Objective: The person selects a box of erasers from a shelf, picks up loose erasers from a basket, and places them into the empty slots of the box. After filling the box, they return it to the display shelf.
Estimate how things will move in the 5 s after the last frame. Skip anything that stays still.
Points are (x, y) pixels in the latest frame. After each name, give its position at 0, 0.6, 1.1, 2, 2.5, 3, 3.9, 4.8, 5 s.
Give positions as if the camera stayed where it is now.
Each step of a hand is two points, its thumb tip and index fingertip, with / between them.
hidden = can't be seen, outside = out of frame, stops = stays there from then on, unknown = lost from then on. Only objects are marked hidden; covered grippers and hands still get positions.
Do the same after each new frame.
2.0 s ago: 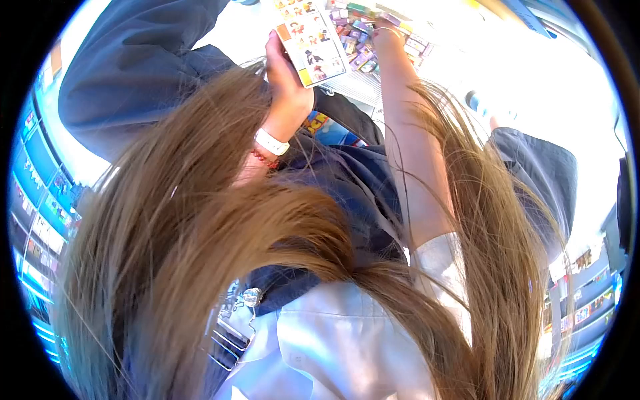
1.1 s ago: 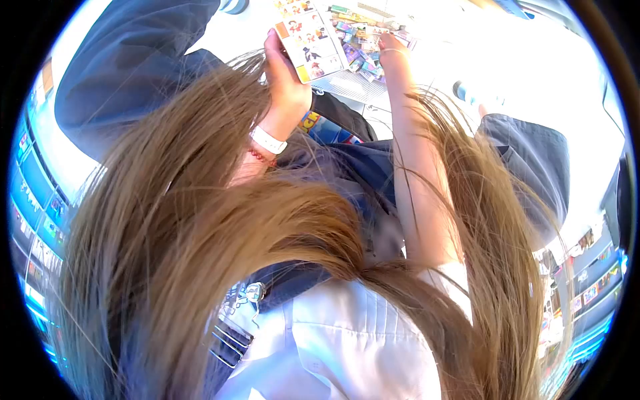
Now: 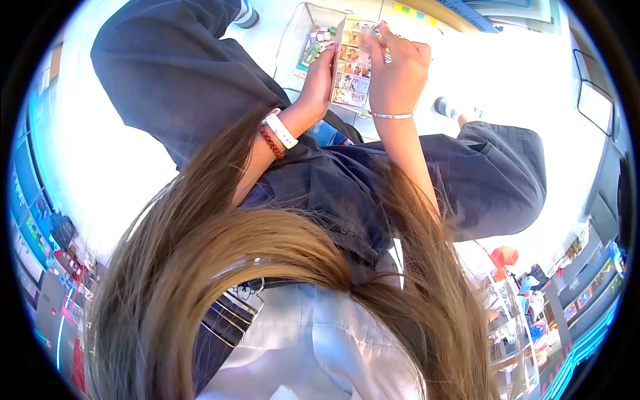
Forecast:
orange cartoon-printed eraser box: (355, 64) (349, 49) (351, 54) (359, 53) (326, 35) (304, 33) (294, 26) (309, 38) (306, 40)
small white cartoon-wrapped eraser: (368, 38) (370, 42) (360, 26) (363, 26) hidden hidden hidden hidden hidden
left hand: (329, 44)/(350, 47) (316, 30)/(346, 26) (317, 28)/(345, 28) (327, 29)/(350, 32) (306, 26)/(332, 16) (278, 24)/(314, 7) (271, 20)/(306, 1) (282, 36)/(307, 22) (291, 35)/(303, 21)
right hand: (366, 38)/(384, 23) (379, 53)/(389, 41) (372, 44)/(382, 19) (375, 12)/(402, 5) (545, 159)/(574, 150) outside (424, 83)/(427, 64) (351, 84)/(357, 75) (351, 82)/(358, 78)

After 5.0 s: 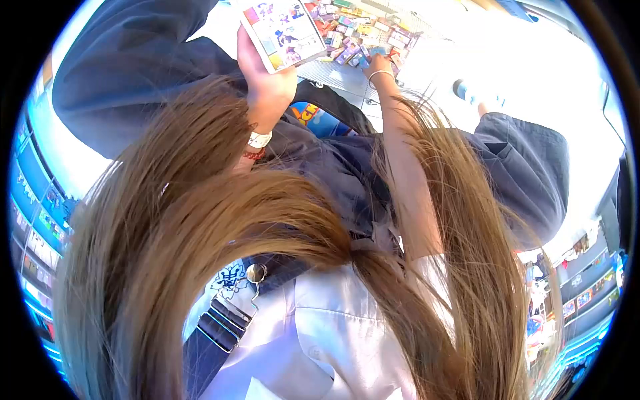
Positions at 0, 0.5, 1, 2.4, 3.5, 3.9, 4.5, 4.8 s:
orange cartoon-printed eraser box: (283, 30) (287, 26) (271, 27) (227, 30) (281, 20) (287, 20) stops
left hand: (261, 27)/(277, 5) (247, 23)/(278, 2) (230, 20)/outside (197, 38)/(234, 0) (246, 27)/(273, 5) (243, 23)/(268, 4) (251, 24)/(277, 5) (253, 24)/(279, 4)
right hand: (364, 64)/(373, 58) (368, 31)/(369, 21) (365, 25)/(366, 18) (336, 225)/(333, 194) unknown

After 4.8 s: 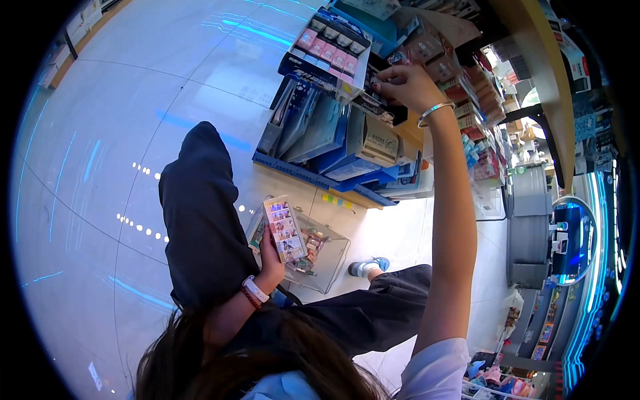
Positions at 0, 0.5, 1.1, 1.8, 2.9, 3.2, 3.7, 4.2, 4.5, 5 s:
orange cartoon-printed eraser box: (285, 229) (286, 230) (286, 230) (272, 226) (265, 232) stops
left hand: (266, 224)/(279, 218) (266, 225)/(279, 220) (267, 225)/(279, 220) (255, 225)/(268, 214) (249, 231)/(263, 219) stops
right hand: (377, 84)/(377, 79) (376, 79)/(383, 80) (378, 89)/(385, 85) (397, 217)/(392, 219) (295, 254)/(289, 246) (292, 257)/(291, 253) (282, 264)/(273, 253) (276, 262)/(268, 253) (265, 260)/(255, 249) (261, 255)/(258, 251)

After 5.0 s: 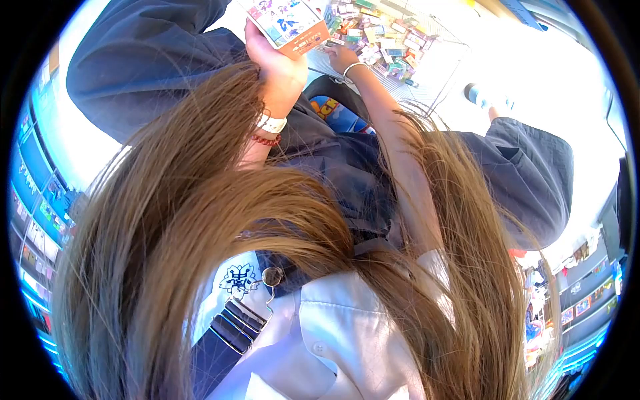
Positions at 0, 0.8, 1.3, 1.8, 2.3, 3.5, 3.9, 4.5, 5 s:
orange cartoon-printed eraser box: (286, 20) (285, 21) (286, 20) (293, 21) (255, 11) (317, 0) outside (322, 46) (335, 50)
left hand: (247, 24)/outside (246, 26)/(273, 1) (247, 27)/(272, 2) (253, 21)/outside (225, 17)/outside outside (295, 8)/outside (289, 32)/(333, 19) (296, 25)/(343, 23)
right hand: (326, 52)/(323, 47) (322, 50)/(332, 38) (328, 56)/(328, 45) (368, 55)/(370, 38) (347, 39)/(344, 23) (392, 23)/(399, 15) (318, 104)/(332, 53) (320, 123)/(342, 119) (334, 123)/(356, 125)

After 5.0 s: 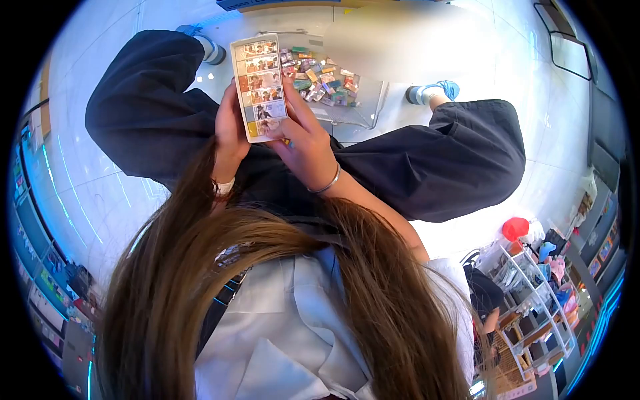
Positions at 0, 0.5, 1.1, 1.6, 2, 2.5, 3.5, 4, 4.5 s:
orange cartoon-printed eraser box: (260, 88) (314, 13) hidden hidden hidden hidden hidden hidden hidden
left hand: (236, 80)/(264, 70) (255, 1)/outside unknown
right hand: (270, 134)/(280, 128) (301, 78)/(319, 67) unknown

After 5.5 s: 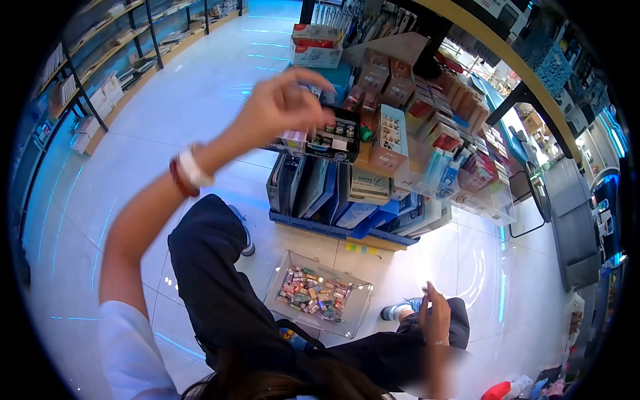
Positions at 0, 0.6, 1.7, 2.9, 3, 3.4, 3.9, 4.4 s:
red and white cardboard box: (317, 47) (317, 46) (353, 35) (390, 49) (390, 49) (390, 49) hidden hidden
empty teal display box: (328, 80) (328, 80) (328, 80) (320, 79) (319, 78) (301, 60) (211, 75) (298, 274)
left hand: (322, 114)/(325, 84) (310, 54)/(285, 34) (344, 42)/(339, 22) (293, 71)/(282, 74) (290, 70)/(281, 72) (275, 46)/(271, 52) (187, 78)/(182, 65) (247, 255)/(250, 246)
right hand: (425, 299)/(429, 285) (434, 340)/(436, 336) (436, 331)/(437, 332) (437, 329)/(437, 330) (437, 329)/(437, 331) (437, 330)/(437, 332) (422, 329)/(423, 325) (371, 294)/(364, 283)

